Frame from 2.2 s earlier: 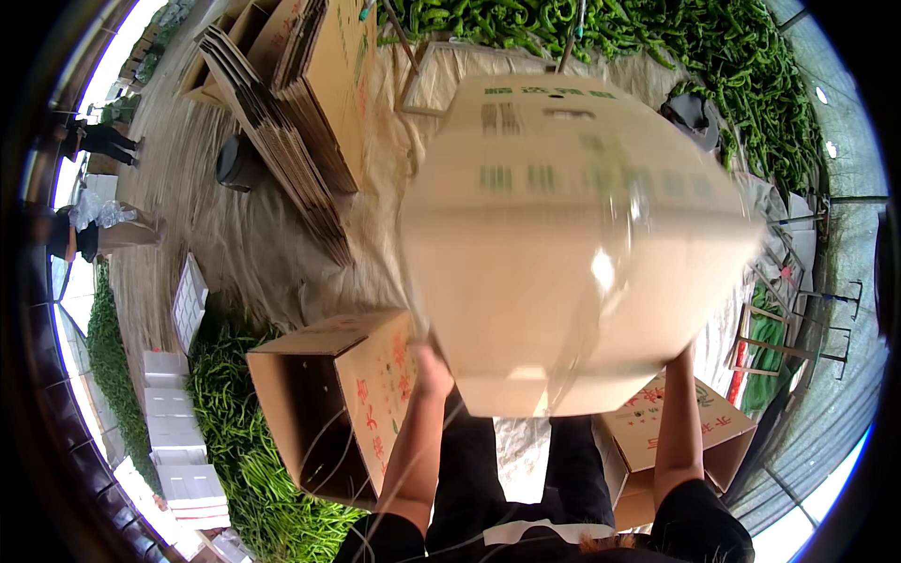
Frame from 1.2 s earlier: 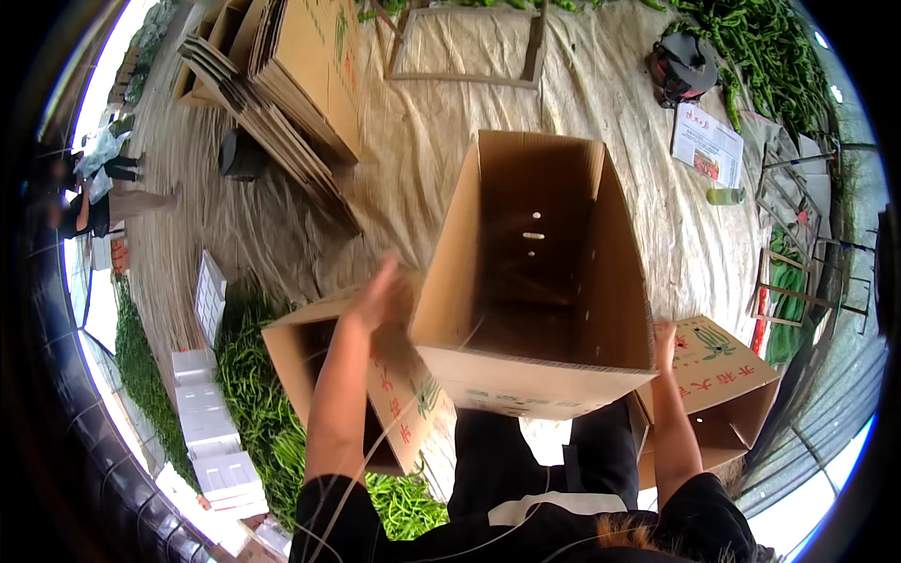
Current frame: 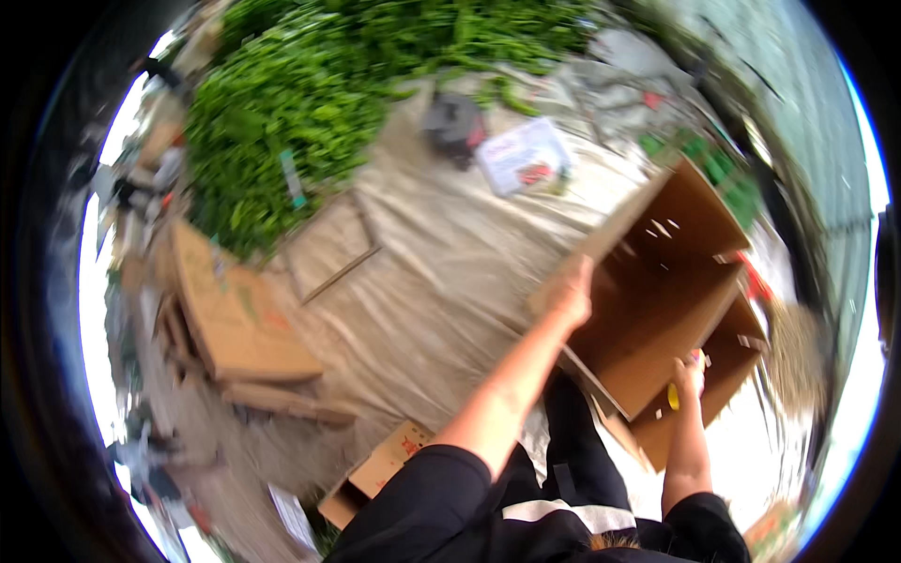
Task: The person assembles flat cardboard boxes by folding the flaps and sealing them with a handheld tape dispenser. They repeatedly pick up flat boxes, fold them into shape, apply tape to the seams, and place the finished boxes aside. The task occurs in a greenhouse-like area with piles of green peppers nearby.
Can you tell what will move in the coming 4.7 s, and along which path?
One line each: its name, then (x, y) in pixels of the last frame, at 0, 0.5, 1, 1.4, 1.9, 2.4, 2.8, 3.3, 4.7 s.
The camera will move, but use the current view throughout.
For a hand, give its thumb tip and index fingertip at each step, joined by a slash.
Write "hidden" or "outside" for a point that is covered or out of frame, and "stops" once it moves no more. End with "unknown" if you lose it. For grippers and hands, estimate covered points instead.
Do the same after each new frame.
printed cardboard box: (648, 289) (625, 304) stops
printed cardboard box: (234, 386) (234, 386) (189, 396) (180, 415) (180, 441) (191, 476) (221, 522) (318, 549) (314, 439)
orange and blue tape dispenser: (679, 388) (687, 357) (333, 379) (273, 378) (259, 411) (267, 427) (236, 441) (297, 469) (379, 353)
left hand: (586, 289)/(589, 260) (388, 394)/(379, 386) (227, 365)/(229, 379) (218, 393)/(222, 390) (232, 428)/(241, 433) (228, 449)/(242, 455) (199, 467)/(221, 464) (267, 461)/(288, 458) (380, 390)/(328, 355)
right hand: (679, 362)/(686, 360) (691, 335)/(695, 329) (336, 387)/(336, 382) (276, 388)/(278, 383) (273, 436)/(266, 419) (290, 455)/(272, 446) (273, 476)/(263, 466) (331, 502)/(320, 490) (397, 406)/(394, 381)

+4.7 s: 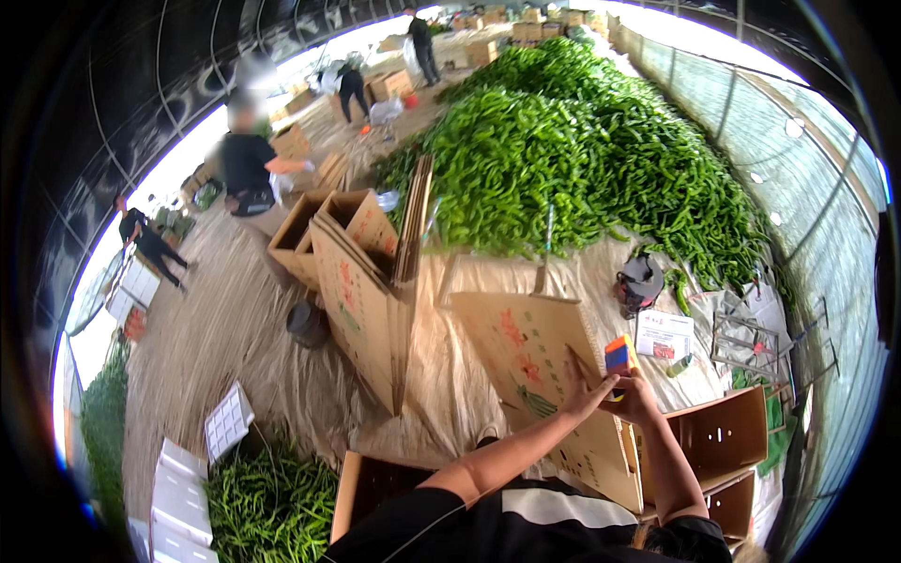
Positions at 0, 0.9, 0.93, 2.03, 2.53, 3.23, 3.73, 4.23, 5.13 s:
printed cardboard box: (549, 387) (524, 329) (521, 334) (531, 354) (540, 413) (527, 402) (509, 404) (531, 407) (532, 394)
orange and blue tape dispenser: (619, 363) (553, 374) (551, 377) (599, 344) (637, 390) (625, 399) (609, 399) (585, 410) (567, 420)
left hand: (616, 380)/(569, 349) (542, 361)/(530, 363) (541, 361)/(528, 362) (503, 407)/(501, 407) (531, 520)/(514, 515) (544, 450)/(536, 419) (538, 400)/(535, 378) (513, 389)/(497, 380) (533, 381)/(530, 343)
right hand: (602, 401)/(608, 386) (561, 359)/(566, 359) (559, 362)/(565, 362) (578, 364)/(587, 362) (609, 400)/(619, 399) (598, 411)/(607, 413) (576, 412)/(588, 407) (541, 428)/(564, 413) (534, 446)/(551, 437)

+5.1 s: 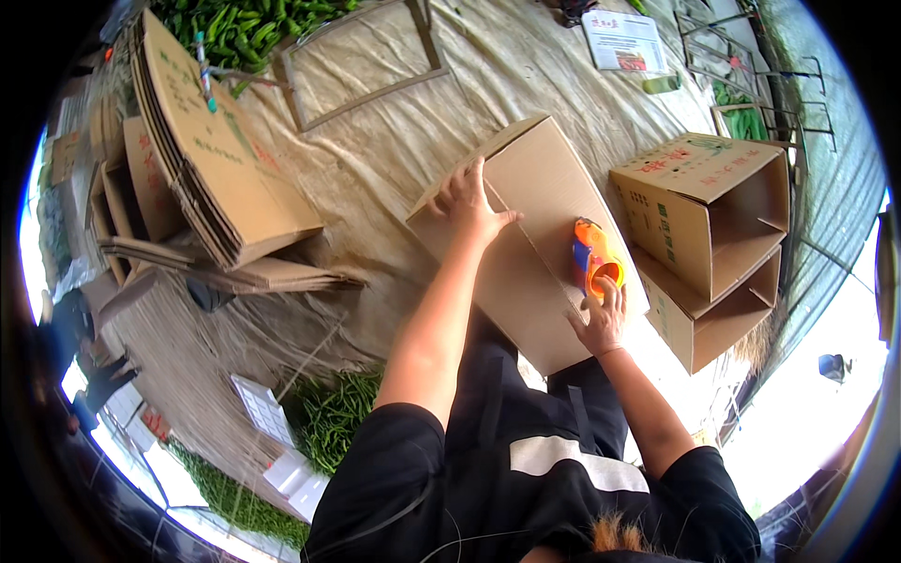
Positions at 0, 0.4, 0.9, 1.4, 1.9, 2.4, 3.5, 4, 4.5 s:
printed cardboard box: (528, 239) (520, 227) (511, 221) (515, 212) (521, 232) (540, 241) (569, 268) (596, 261) (571, 256)
orange and blue tape dispenser: (595, 258) (586, 251) (547, 270) (521, 227) (522, 223) (589, 322) (597, 356) (567, 320) (573, 341)
left hand: (517, 215)/(480, 157) (515, 213)/(478, 158) (530, 242)/(529, 242) (446, 125)/(446, 128) (513, 156)/(495, 152) (501, 142)/(484, 139) (580, 296)/(589, 268) (581, 343)/(598, 316) (575, 345)/(600, 317)
right hand: (570, 316)/(586, 296) (569, 272)/(589, 266) (549, 301)/(557, 278) (521, 242)/(539, 251) (517, 227)/(536, 244) (590, 333)/(595, 344) (598, 369)/(604, 374) (569, 338)/(568, 324) (563, 313)/(570, 313)

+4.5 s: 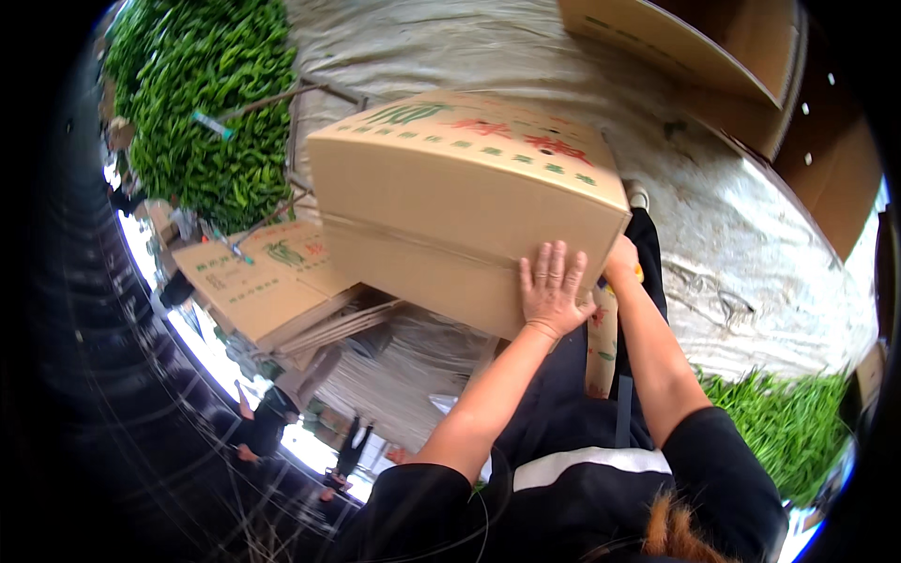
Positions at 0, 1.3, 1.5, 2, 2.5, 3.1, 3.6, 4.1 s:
printed cardboard box: (465, 211) (376, 278) (417, 233) (410, 244) (455, 225) (347, 239) (352, 179) (353, 158)
orange and blue tape dispenser: (628, 274) (421, 324) (424, 296) (449, 269) (424, 179) (392, 68) (524, 104) (460, 22)
left hand: (589, 295)/(581, 250) (443, 323)/(448, 321) (469, 291)/(474, 287) (439, 273)/(449, 269) (443, 289)/(454, 279) (353, 334)/(368, 291) (394, 271)/(427, 251) (483, 205)/(454, 214)
right hand: (593, 245)/(608, 239) (416, 339)/(418, 292) (428, 307)/(424, 274) (454, 274)/(453, 237) (494, 94)/(504, 90) (386, 87)/(406, 85) (508, 117)/(543, 106) (453, 30)/outside

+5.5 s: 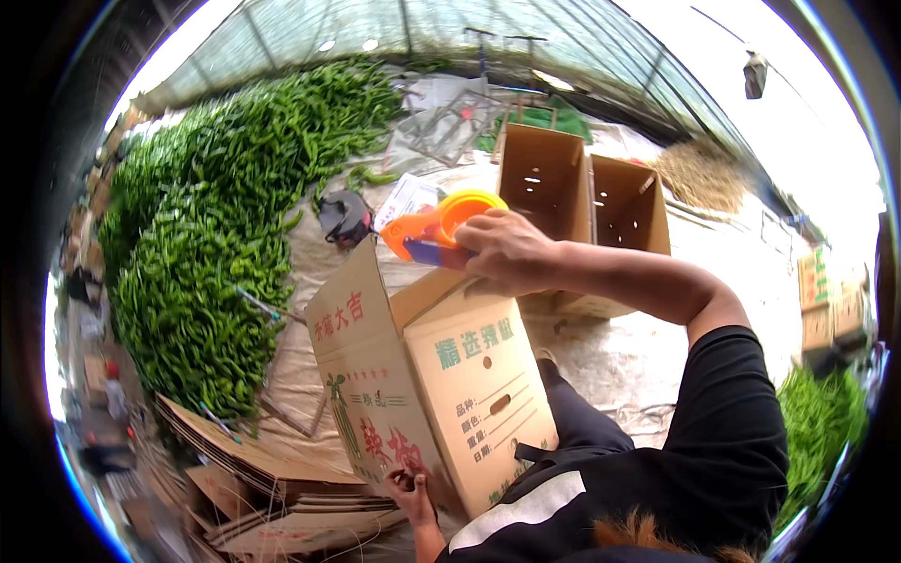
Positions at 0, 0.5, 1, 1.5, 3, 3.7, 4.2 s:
printed cardboard box: (429, 380) (577, 184) (653, 172) (630, 193) stops
printed cardboard box: (310, 532) (310, 532) (310, 532) (310, 532) (306, 555) (298, 522) outside
orange and blue tape dispenser: (443, 232) (837, 137) (737, 265) hidden (284, 553) (300, 517) (321, 548)
left hand: (419, 474)/(397, 471) (514, 343)/(453, 320) (644, 255)/(631, 194) (505, 456)/(482, 457) outside (299, 502)/(270, 494) outside
right hand: (477, 299)/(476, 275) (817, 212)/(836, 205) (723, 279)/(726, 279) (695, 331)/(705, 301) (299, 559)/(298, 553) (311, 522)/(308, 517) (341, 556)/(331, 550)

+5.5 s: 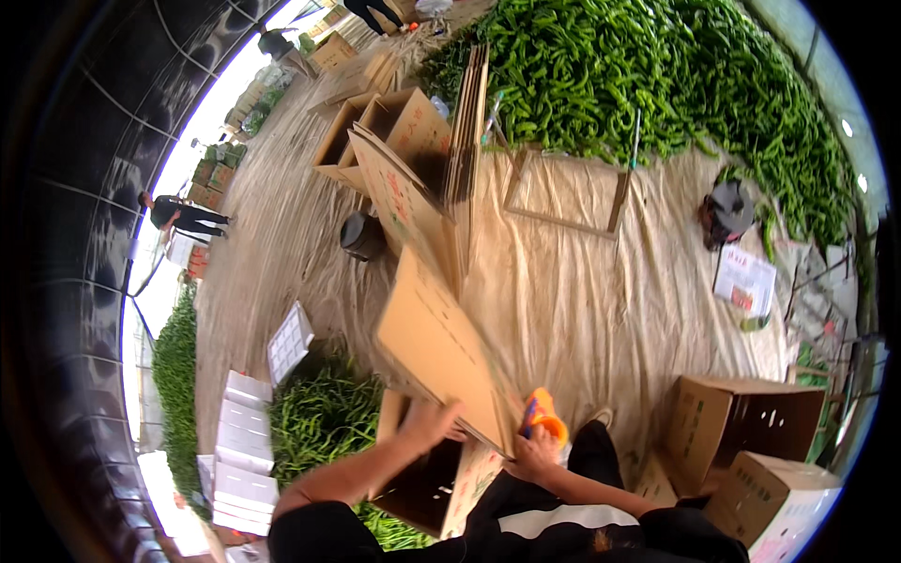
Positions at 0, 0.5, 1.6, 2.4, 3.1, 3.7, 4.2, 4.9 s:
printed cardboard box: (443, 352) (488, 420) (592, 374) (607, 355) (596, 358) (589, 360) (591, 355) (600, 386)
orange and blue tape dispenser: (542, 421) (566, 499) (593, 415) (603, 424) (592, 422) (587, 424) (614, 428) (712, 391)
left hand: (462, 401)/(463, 403) (511, 522)/(510, 507) (572, 419)/(579, 411) (561, 429)/(554, 402) (549, 394)/(541, 374) (580, 374)/(571, 336) (562, 368)/(559, 368) (515, 477)/(522, 468)
right hand: (503, 460)/(519, 442) (526, 525)/(539, 513) (564, 439)/(581, 414) (581, 440)/(589, 420) (564, 438)/(574, 419) (565, 439)/(572, 424) (586, 432)/(592, 429) (686, 398)/(693, 397)

